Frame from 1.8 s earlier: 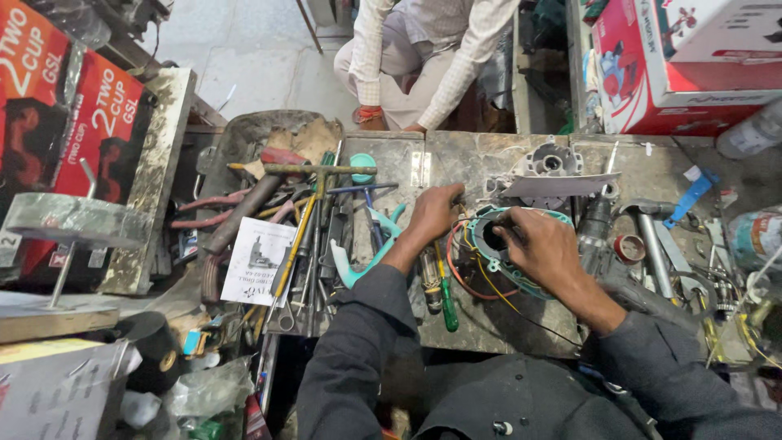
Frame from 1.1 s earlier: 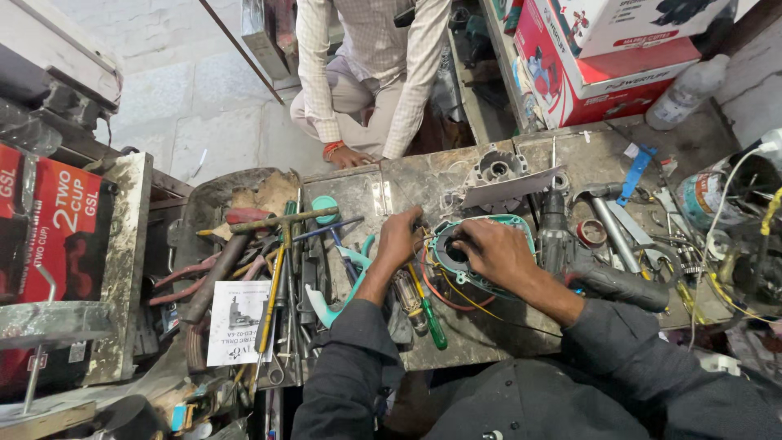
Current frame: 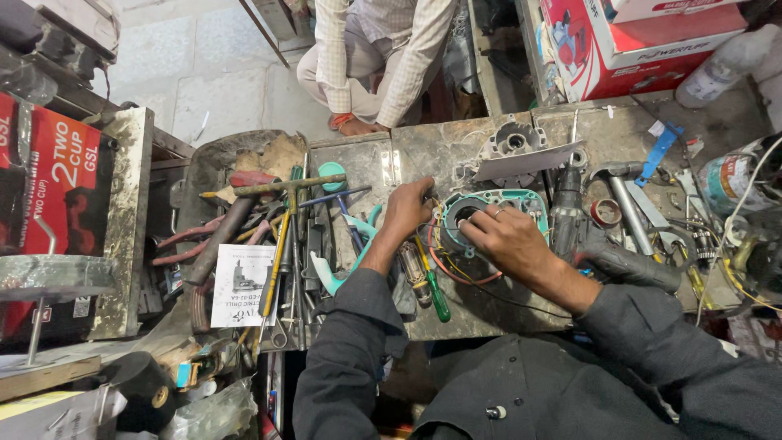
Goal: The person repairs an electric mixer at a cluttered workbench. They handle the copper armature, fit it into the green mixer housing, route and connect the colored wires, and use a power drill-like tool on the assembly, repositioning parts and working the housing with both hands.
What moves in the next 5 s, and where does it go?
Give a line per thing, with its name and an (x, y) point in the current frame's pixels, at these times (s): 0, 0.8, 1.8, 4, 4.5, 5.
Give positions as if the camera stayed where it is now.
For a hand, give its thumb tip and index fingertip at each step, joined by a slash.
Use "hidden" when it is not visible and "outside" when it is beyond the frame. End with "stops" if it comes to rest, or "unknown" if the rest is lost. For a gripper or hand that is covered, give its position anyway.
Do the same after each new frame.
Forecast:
yellow test lead wire: (470, 281) (465, 276) (679, 333) (557, 232) (577, 215) (670, 258)
left hand: (433, 203)/(430, 187) (417, 197)/(418, 181) (608, 230)/(604, 201) (470, 283)/(463, 272) (427, 282)/(399, 267) (424, 258)/(390, 254)
right hand: (478, 237)/(466, 223) (485, 243)/(480, 229) (654, 245)/(661, 223) (693, 221)/(694, 210) (566, 252)/(551, 230) (699, 234)/(687, 217)

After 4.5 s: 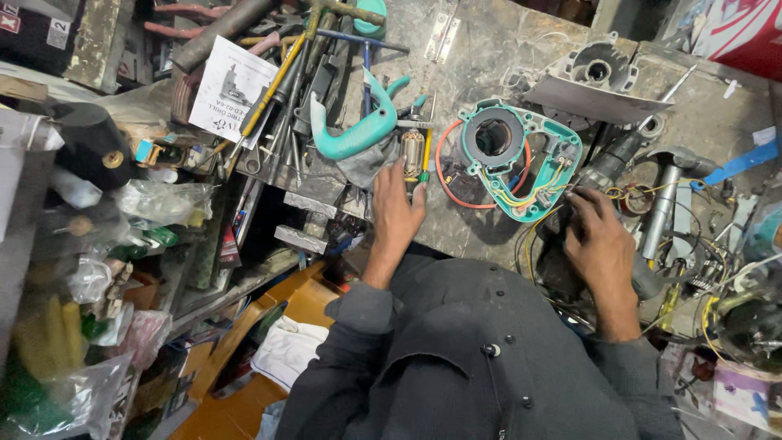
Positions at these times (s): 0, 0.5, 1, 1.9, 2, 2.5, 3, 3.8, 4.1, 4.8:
copper-wound armature: (413, 150) (413, 150) (414, 147) (424, 171) (428, 174) (434, 183) (448, 195) (472, 214) stops
yellow test lead wire: (611, 192) (670, 279) (700, 347) (712, 372) (712, 373) (724, 378) (736, 382) stops
left hand: (421, 186)/(401, 158) (430, 162)/(398, 141) (425, 161)/(400, 146) (421, 166)/(420, 158) (421, 171)/(424, 159) (424, 183)/(430, 171) (431, 197)/(439, 178) (463, 224)/(463, 189) stops
right hand: (572, 224)/(572, 195) (716, 271)/(719, 250) outside (753, 345)/outside (753, 347)/(781, 314) (769, 344)/outside (538, 255)/(553, 232) (508, 256)/(528, 232) stops

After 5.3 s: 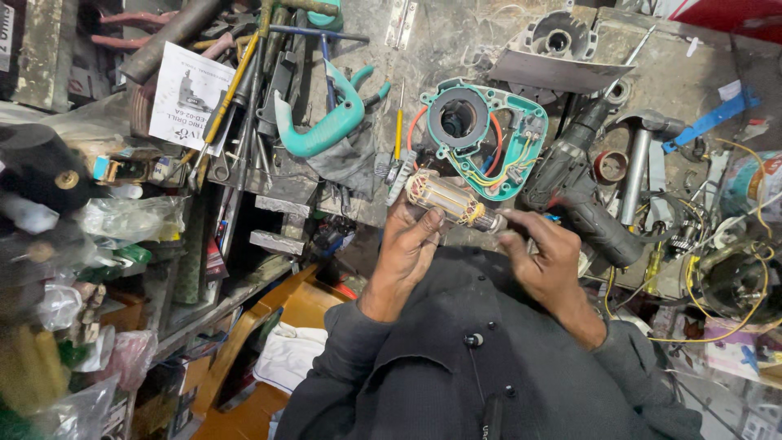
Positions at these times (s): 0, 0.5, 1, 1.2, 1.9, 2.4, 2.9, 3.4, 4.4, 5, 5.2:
left hand: (439, 211)/(436, 176) (435, 207)/(432, 174) (435, 208)/(434, 176) (435, 208)/(433, 176) (432, 208)/(428, 175) (431, 208)/(429, 176) (458, 224)/(445, 186) (472, 232)/(454, 195) (441, 213)/(436, 176) stops
right hand: (502, 233)/(505, 216) (504, 236)/(505, 212) (503, 239)/(511, 209) (504, 244)/(515, 214) (506, 233)/(513, 210) (493, 245)/(504, 233) (501, 235)/(512, 209) (506, 234)/(518, 209) (486, 242)/(502, 213) stops

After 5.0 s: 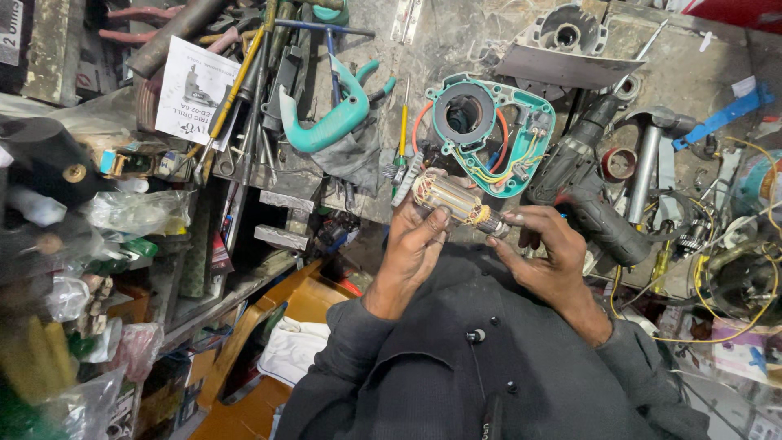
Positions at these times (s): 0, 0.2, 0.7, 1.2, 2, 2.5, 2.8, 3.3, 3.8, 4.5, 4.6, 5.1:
right hand: (492, 242)/(511, 216) (492, 241)/(511, 216) (494, 241)/(511, 216) (507, 236)/(511, 221) (515, 233)/(516, 216) (511, 233)/(509, 213) (496, 243)/(508, 210) (491, 242)/(508, 212) (492, 240)/(509, 212) (492, 239)/(509, 212) (492, 239)/(509, 212) (508, 237)/(512, 214)

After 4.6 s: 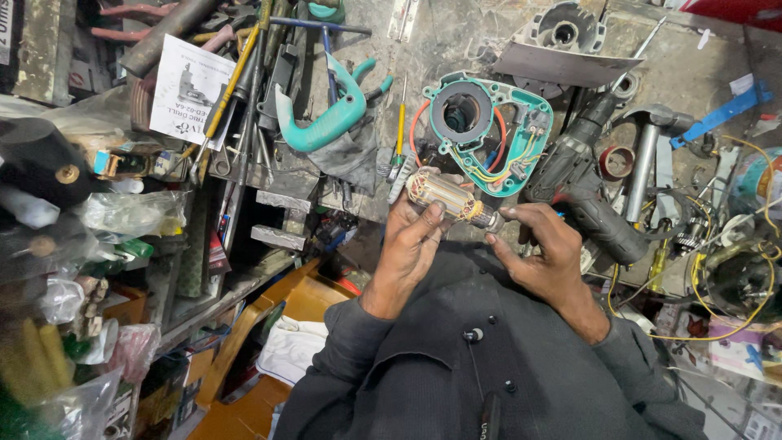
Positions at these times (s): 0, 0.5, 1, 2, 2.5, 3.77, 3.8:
copper-wound armature: (444, 196) (445, 197) (443, 196) (444, 198) (453, 196) (396, 85) (396, 85)
left hand: (439, 205)/(435, 172) (440, 208)/(438, 174) (437, 207)/(435, 173) (439, 207)/(436, 172) (455, 211)/(446, 176) (421, 64)/(417, 56) (422, 66)/(420, 59)
right hand: (490, 237)/(507, 210) (506, 234)/(510, 211) (520, 234)/(509, 230) (494, 238)/(513, 209) (489, 229)/(500, 204) (564, 172)/(596, 152) (563, 173)/(595, 153)

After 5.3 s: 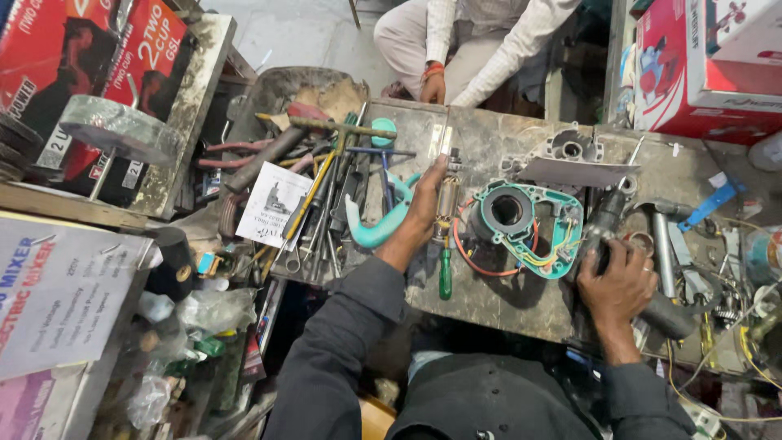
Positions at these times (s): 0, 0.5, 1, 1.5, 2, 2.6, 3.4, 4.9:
copper-wound armature: (447, 197) (462, 203) (470, 200) (467, 200) (456, 209) (436, 244) (455, 196) (455, 189)
left hand: (440, 157)/(456, 164) (472, 169)/(466, 164) (466, 161)/(473, 167) (464, 159)/(463, 163) (447, 163)/(465, 170) (425, 210)/(435, 214) (475, 199)/(448, 178) (469, 203)/(448, 169)
right hand: (592, 253)/(610, 247) (605, 264)/(620, 250) (611, 263)/(624, 249) (607, 256)/(623, 245) (602, 256)/(619, 246) (597, 289)/(613, 276) (594, 266)/(606, 252) (599, 256)/(612, 247)

